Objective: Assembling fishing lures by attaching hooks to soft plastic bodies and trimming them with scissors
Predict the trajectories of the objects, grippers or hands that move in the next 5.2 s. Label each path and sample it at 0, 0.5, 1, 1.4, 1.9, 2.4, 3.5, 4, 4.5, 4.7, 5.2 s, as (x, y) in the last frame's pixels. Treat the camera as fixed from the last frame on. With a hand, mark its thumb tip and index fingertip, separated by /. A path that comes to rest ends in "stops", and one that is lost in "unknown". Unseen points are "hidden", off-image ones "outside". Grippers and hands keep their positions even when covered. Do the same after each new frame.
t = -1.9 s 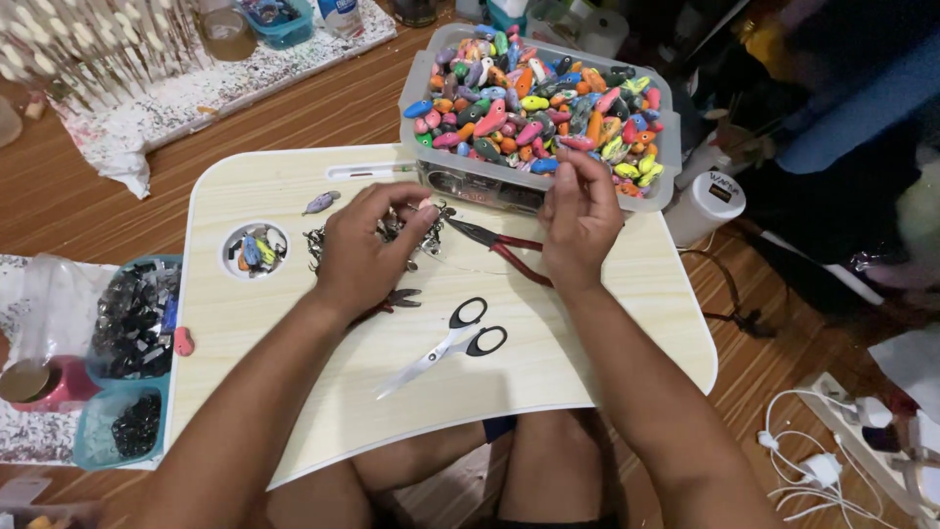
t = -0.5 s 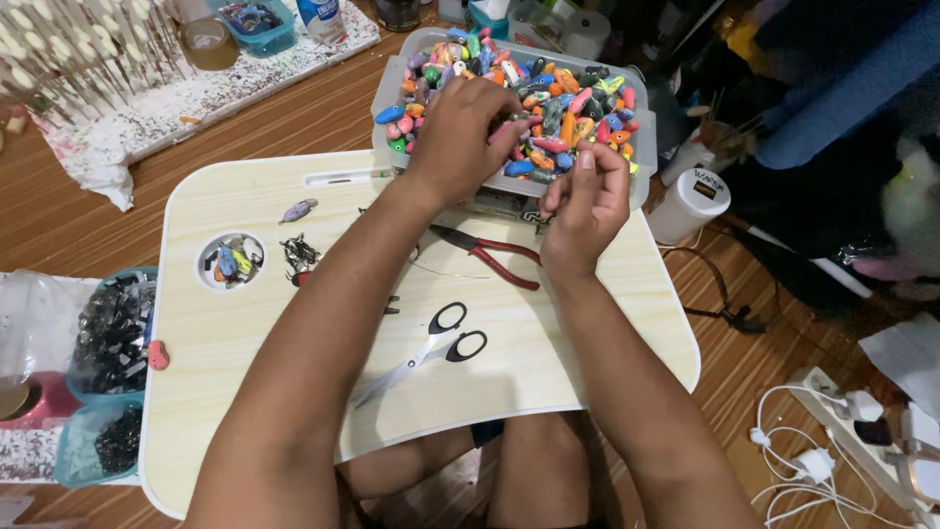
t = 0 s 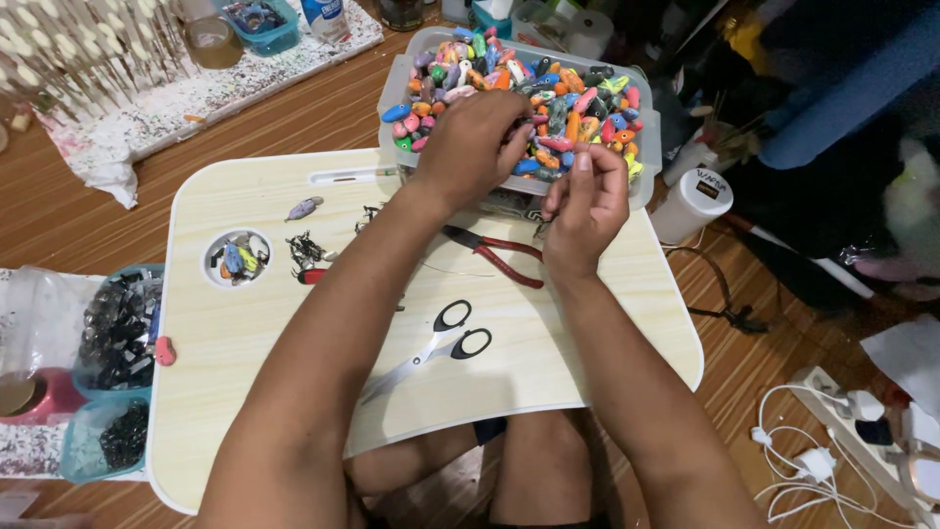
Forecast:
black-handled scissors: (433, 347) (433, 347) (433, 347) (436, 357) (439, 368) (423, 352) (400, 280) (393, 278) stops
gray-green soft lure body: hidden (451, 87) (390, 249) (388, 247) (384, 241) (343, 225) (296, 202) stops
left hand: (526, 130)/(527, 116) (454, 97)/(449, 75) (396, 261)/(392, 231) (392, 270)/(383, 224) (392, 271)/(379, 220) (354, 237)/(345, 212) (267, 202)/(290, 173) (269, 204)/(289, 173) (274, 204)/(292, 174) (275, 204)/(292, 174) (268, 202)/(284, 175)
right hand: (585, 161)/(581, 152) (528, 177)/(524, 170) (443, 269)/(435, 258) (452, 336)/(447, 319) (460, 375)/(459, 343) (455, 351)/(446, 329) (401, 325)/(410, 341) (394, 322)/(408, 339) stops

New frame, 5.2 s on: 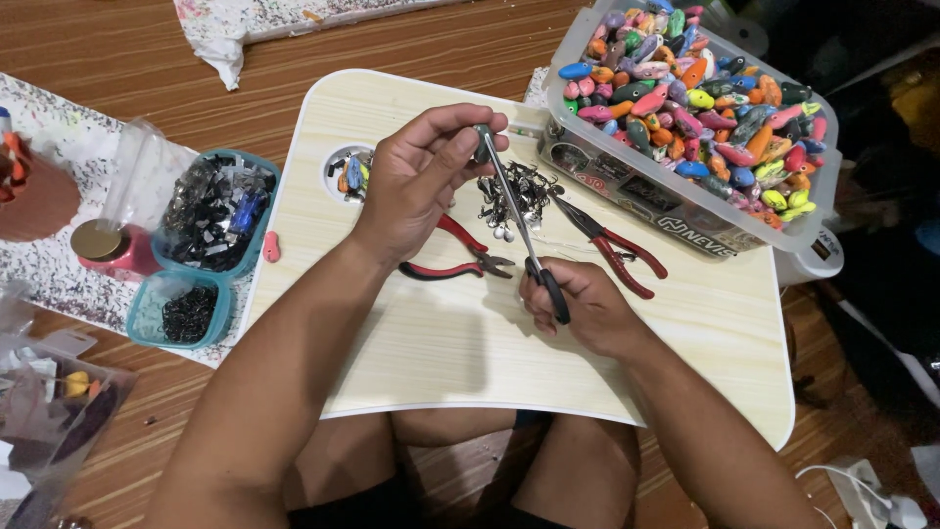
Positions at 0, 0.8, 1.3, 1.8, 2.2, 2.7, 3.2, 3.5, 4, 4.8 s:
black-handled scissors: (526, 240) (548, 219) (546, 220) (544, 220) (542, 219) (535, 271) (504, 317) (510, 322) stops
red-handled needle-nose pliers: (599, 235) (599, 235) (599, 235) (599, 235) (599, 235) (599, 235) (599, 235) (603, 241) (608, 239) (663, 193)
gray-green soft lure body: (482, 143) (496, 175) hidden hidden hidden (441, 107) (503, 237) (516, 246) stops
left hand: (468, 132)/(485, 107) (494, 177)/(505, 146) (506, 195)/(506, 165) (506, 193)/(502, 166) (505, 190)/(502, 165) (455, 124)/(430, 92) (514, 244)/(516, 239) (514, 225)/(515, 220) (496, 226)/(484, 228) (516, 201)/(517, 198)
right hand: (535, 288)/(540, 309) (555, 272)/(593, 261) (553, 271)/(592, 260) (553, 267)/(588, 263) (548, 270)/(585, 268) (567, 316)/(591, 293) (548, 343)/(547, 311) (604, 287)/(611, 266) (624, 289)/(642, 246) (661, 251)/(642, 224)

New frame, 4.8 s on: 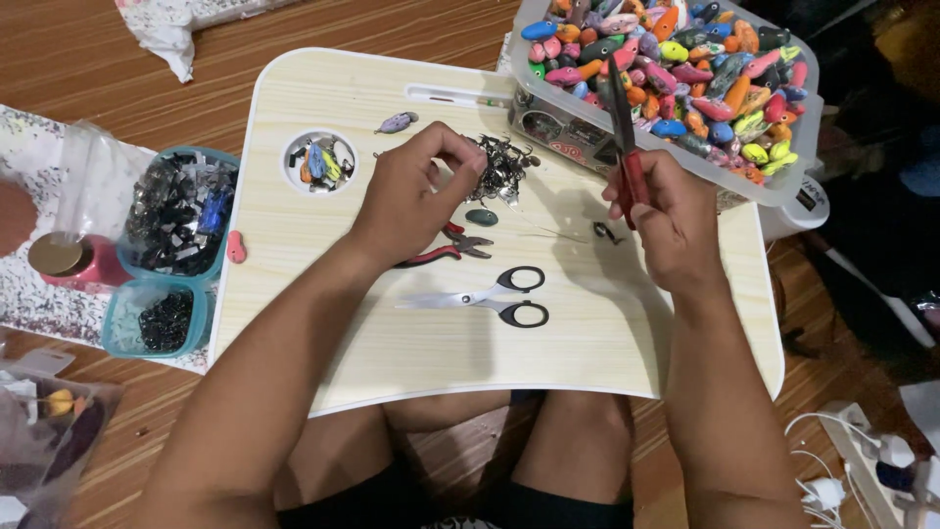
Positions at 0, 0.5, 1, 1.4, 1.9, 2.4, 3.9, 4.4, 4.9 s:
red-handled needle-nose pliers: (627, 150) (575, 220) (579, 225) (578, 226) (572, 217) (601, 198) (592, 222) (595, 210) (615, 207)
dark treble hook with metal fitting: hidden (526, 197) (536, 204) (526, 207) (513, 208) (513, 208) (513, 223) (510, 228) (512, 191)
left hand: (478, 172)/(478, 168) (519, 222)/(514, 187) (516, 204)/(525, 183) (521, 195)/(529, 167) (508, 190)/(514, 185) (504, 191)/(509, 187) (514, 205)/(508, 202) (517, 201)/(513, 204) (501, 168)/(503, 167)
right hand: (634, 212)/(613, 185) (530, 224)/(540, 212) (531, 222)/(543, 215) (535, 219)/(543, 216) (539, 220)/(545, 218) (605, 220)/(590, 181) (593, 235)/(607, 216) (585, 199)/(602, 199) (601, 223)/(601, 203)

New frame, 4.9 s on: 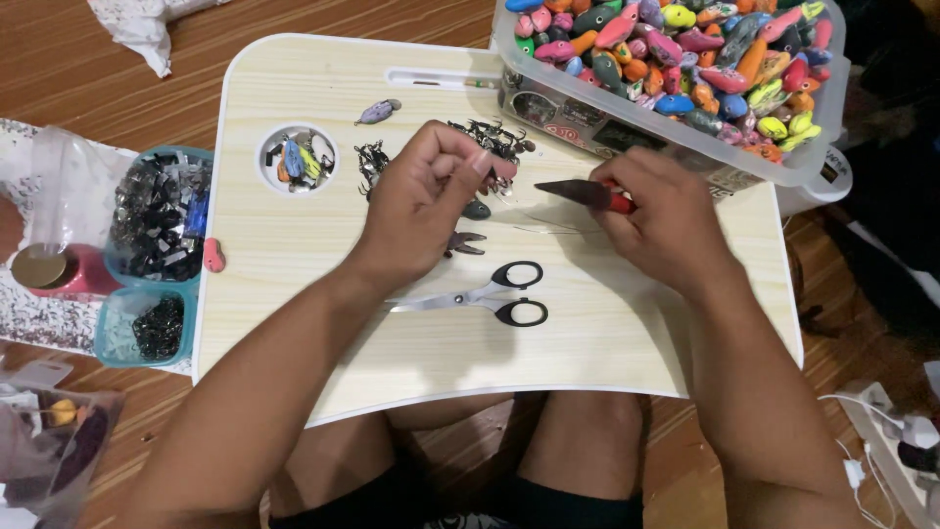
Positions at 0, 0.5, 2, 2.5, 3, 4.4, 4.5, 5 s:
red-handled needle-nose pliers: (607, 198) (611, 210) (586, 220) (580, 223) (569, 228) (595, 208) (594, 208) (587, 218)
dark treble hook with metal fitting: (498, 182) (534, 202) (514, 194) (508, 197) (502, 193) (500, 206) (501, 207) (508, 215)
left hand: (485, 158)/(488, 157) (518, 192)/(517, 177) (503, 215)/(535, 179) (498, 220)/(526, 188) (482, 220)/(520, 188) (496, 191)/(501, 176) (500, 192)/(502, 178) (506, 204)/(508, 185)
right hand: (598, 211)/(598, 189) (547, 210)/(546, 198) (574, 241)/(556, 221) (569, 239)/(551, 213) (551, 245)/(546, 237) (602, 224)/(579, 196) (604, 225)/(583, 195) (589, 228)/(578, 209)

